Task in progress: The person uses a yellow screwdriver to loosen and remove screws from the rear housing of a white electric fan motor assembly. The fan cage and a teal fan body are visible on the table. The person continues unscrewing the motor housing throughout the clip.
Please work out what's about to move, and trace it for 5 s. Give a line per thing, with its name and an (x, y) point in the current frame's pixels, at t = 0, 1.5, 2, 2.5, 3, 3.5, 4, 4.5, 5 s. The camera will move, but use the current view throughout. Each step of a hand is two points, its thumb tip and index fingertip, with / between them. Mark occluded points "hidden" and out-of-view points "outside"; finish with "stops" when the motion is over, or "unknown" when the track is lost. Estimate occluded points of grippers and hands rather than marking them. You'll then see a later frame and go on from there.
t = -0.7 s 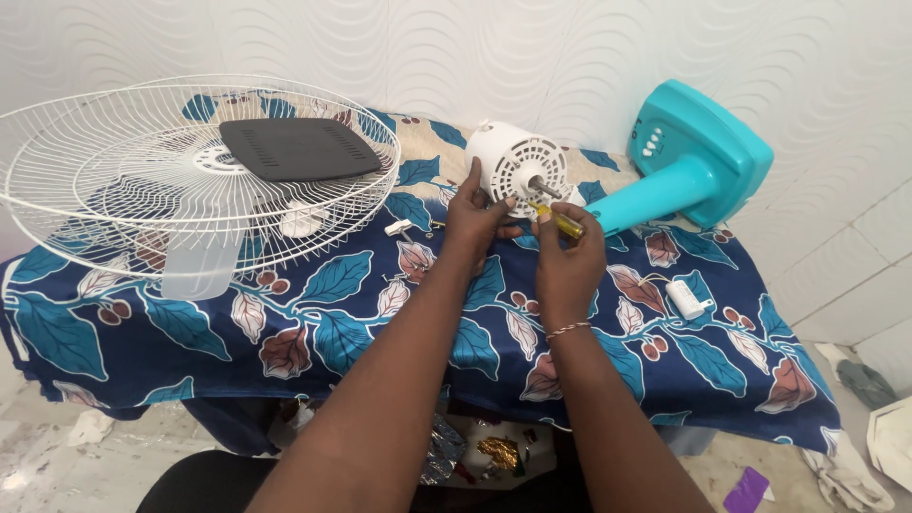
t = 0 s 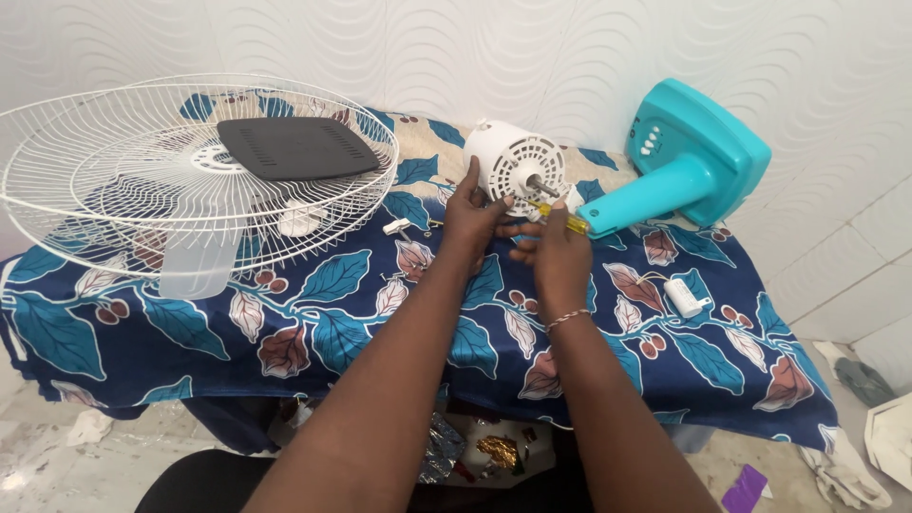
yellow screwdriver: (556, 215) (549, 218) (550, 220) (529, 221) (542, 212) (539, 215) (553, 208) stops
right hand: (557, 207)/(536, 216) (555, 212)/(533, 203) (564, 215)/(545, 217) (522, 227)/(515, 196) (543, 198)/(536, 212) (529, 211)/(541, 199) (545, 205)/(561, 202) (543, 202)/(567, 197) (555, 207)/(568, 178)

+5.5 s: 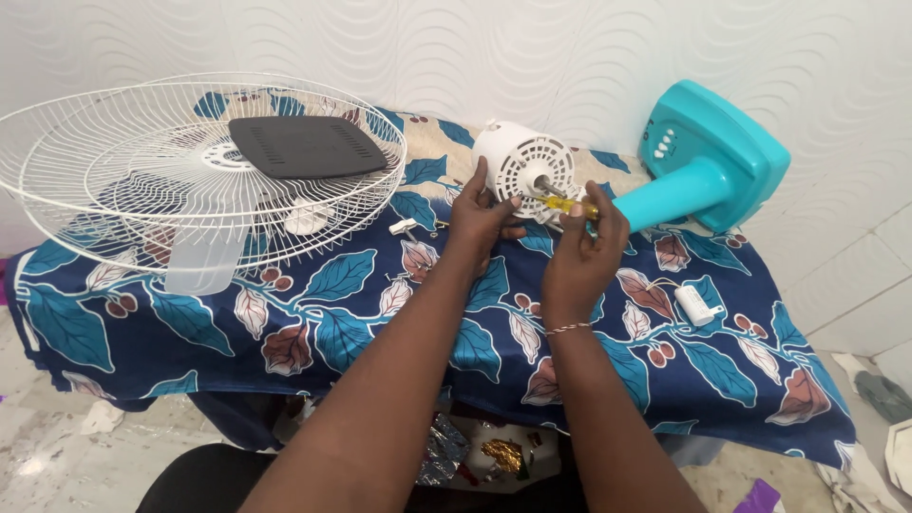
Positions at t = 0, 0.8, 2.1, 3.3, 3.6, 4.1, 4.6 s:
right hand: (578, 207)/(588, 185) (559, 205)/(587, 180) (550, 213)/(564, 193) (546, 227)/(552, 213) (544, 217)/(561, 207) (547, 221)/(567, 209) (566, 227)/(583, 216)

